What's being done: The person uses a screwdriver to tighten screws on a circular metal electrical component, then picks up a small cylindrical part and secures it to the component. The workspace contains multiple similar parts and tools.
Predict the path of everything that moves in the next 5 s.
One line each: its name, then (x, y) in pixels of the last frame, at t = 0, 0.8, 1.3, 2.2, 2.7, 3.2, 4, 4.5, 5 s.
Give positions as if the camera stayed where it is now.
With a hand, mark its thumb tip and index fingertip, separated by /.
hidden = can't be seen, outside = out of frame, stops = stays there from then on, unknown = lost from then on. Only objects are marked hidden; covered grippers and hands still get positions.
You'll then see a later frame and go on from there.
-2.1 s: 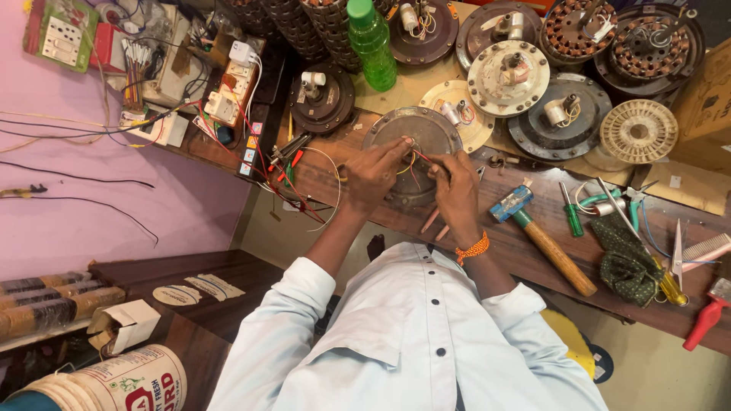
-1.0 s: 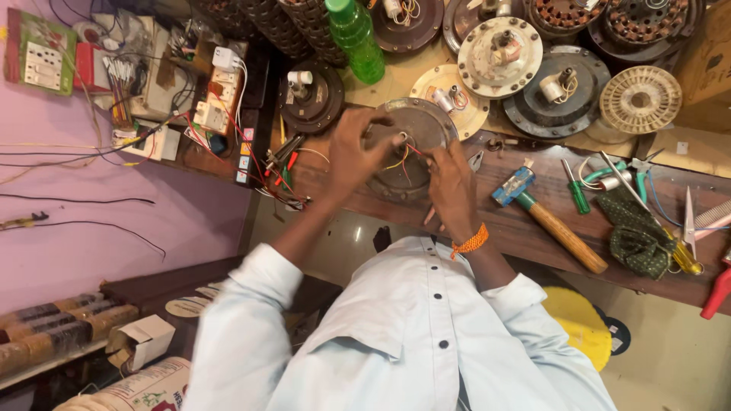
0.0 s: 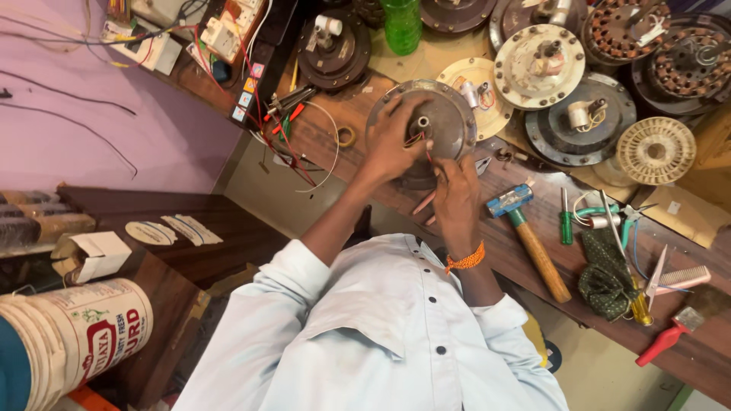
thin red wire sleeve: (419, 140) (431, 162) (425, 171) (418, 192) (433, 200) (455, 190) (438, 178) (442, 181) (453, 235)
left hand: (431, 148)/(427, 101) (423, 141)/(427, 112) (433, 141)/(429, 117) (432, 147)/(419, 143) (434, 145)/(423, 141) (440, 149)/(432, 146) (432, 161)/(425, 163) (442, 160)/(445, 164) (439, 157)/(447, 161)
right hand: (441, 171)/(436, 160) (444, 191)/(438, 174) (439, 204)/(431, 186) (425, 223)/(427, 211) (439, 231)/(440, 221) (474, 217)/(474, 211) (444, 183)/(443, 179) (438, 186)/(444, 183) (450, 186)/(440, 196)

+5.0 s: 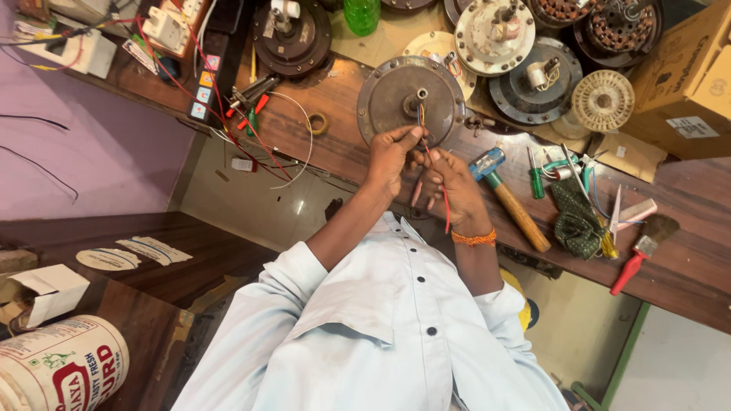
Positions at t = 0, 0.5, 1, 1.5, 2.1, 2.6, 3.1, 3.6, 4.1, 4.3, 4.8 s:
small metal ring clamp bracket: (475, 122) (475, 122) (475, 122) (475, 122) (475, 122) (475, 122) (472, 122) (516, 148) (490, 156) (450, 164) (413, 172)
thin red wire sleeve: (444, 200) (485, 237) hidden hidden hidden hidden hidden hidden hidden hidden hidden
left hand: (421, 126)/(427, 130) (415, 125)/(422, 128) (419, 145)/(420, 143) (360, 123)/(356, 117) (396, 124)/(390, 131) (374, 140)/(373, 160) (368, 112)/(357, 113) (416, 112)/(413, 93) (412, 120)/(424, 91) (422, 168)/(438, 140) (420, 173)/(426, 159)
right hand: (434, 153)/(426, 164) (500, 182)/(489, 188) (454, 15)/(456, 12) (514, 143)/(512, 140) (558, 220)/(551, 215) (511, 124)/(511, 120) (481, 110)/(478, 105) (527, 134)/(540, 113) (505, 152)/(501, 140) (471, 162)/(462, 149) (420, 166)/(414, 162)

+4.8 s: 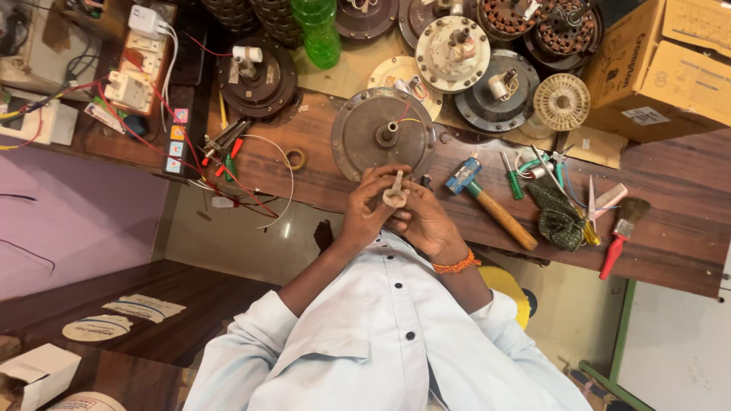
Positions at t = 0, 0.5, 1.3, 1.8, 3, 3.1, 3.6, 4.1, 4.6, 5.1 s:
green-handled screwdriver: (513, 180) (513, 180) (513, 180) (513, 180) (506, 171) (508, 179) (525, 171) (462, 169) (418, 170) (418, 166)
small metal ring clamp bracket: (395, 195) (409, 200) (381, 168) (392, 145) (386, 138) (387, 137) stops
left hand: (402, 200)/(406, 185) (401, 208)/(402, 184) (368, 175)/(363, 157) (383, 151)/(374, 128) (382, 148)/(379, 123) (382, 147)/(378, 122) (388, 145)/(374, 123) stops
right hand: (402, 191)/(395, 188) (417, 214)/(421, 193) (385, 131)/(391, 121) (394, 153)/(406, 125) (502, 156)/(503, 156) (520, 169)/(525, 169) (525, 169)/(534, 163) (482, 170)/(482, 168) (422, 172)/(429, 161) (422, 169)/(430, 159)

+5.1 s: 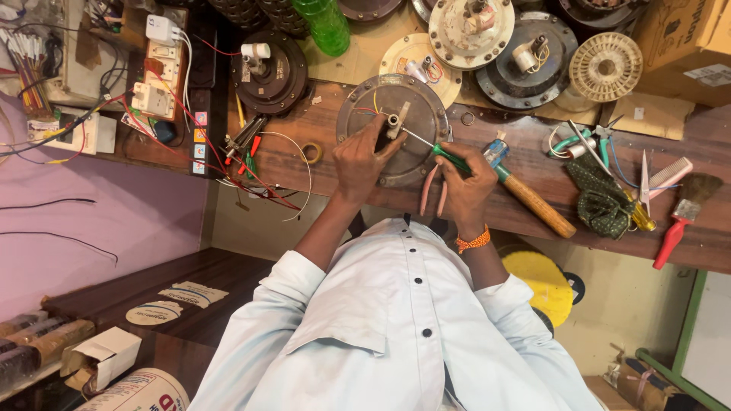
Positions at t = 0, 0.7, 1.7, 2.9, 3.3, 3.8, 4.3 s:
right hand: (438, 157)/(446, 146) (446, 142)/(453, 130) (449, 134)/(455, 119) (441, 146)/(446, 131) (439, 149)/(443, 134) (442, 144)/(447, 130) (445, 144)/(448, 128)

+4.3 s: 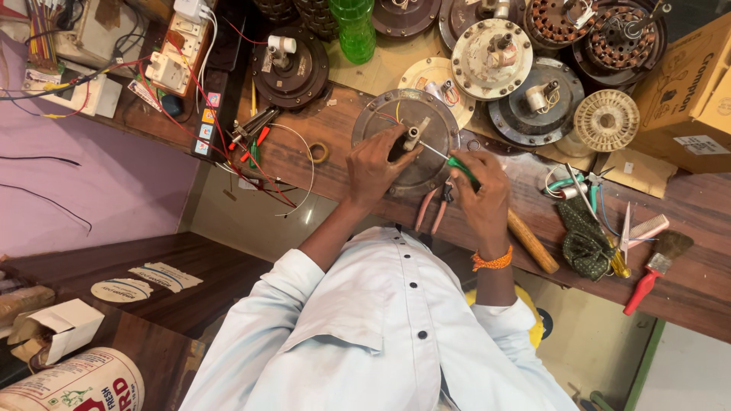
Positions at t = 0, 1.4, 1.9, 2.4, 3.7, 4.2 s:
right hand: (452, 169)/(457, 153) (453, 156)/(469, 136) (460, 148)/(469, 128) (446, 166)/(453, 155) (444, 172)/(447, 157) (447, 164)/(448, 158)

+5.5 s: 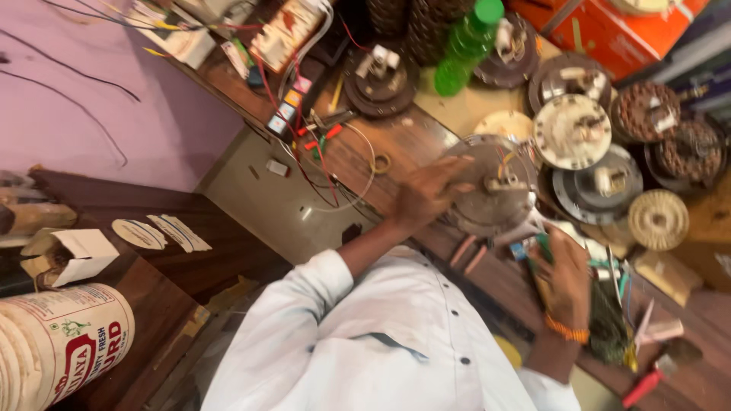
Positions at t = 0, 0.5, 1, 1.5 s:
green-handled screwdriver: (544, 242) (568, 240) stops
left hand: (461, 179)/(461, 153) (380, 4)/outside (389, 19)/outside outside
right hand: (551, 242)/(543, 240) (550, 238)/(556, 233) (534, 304)/(534, 297) (558, 296)/(563, 284)

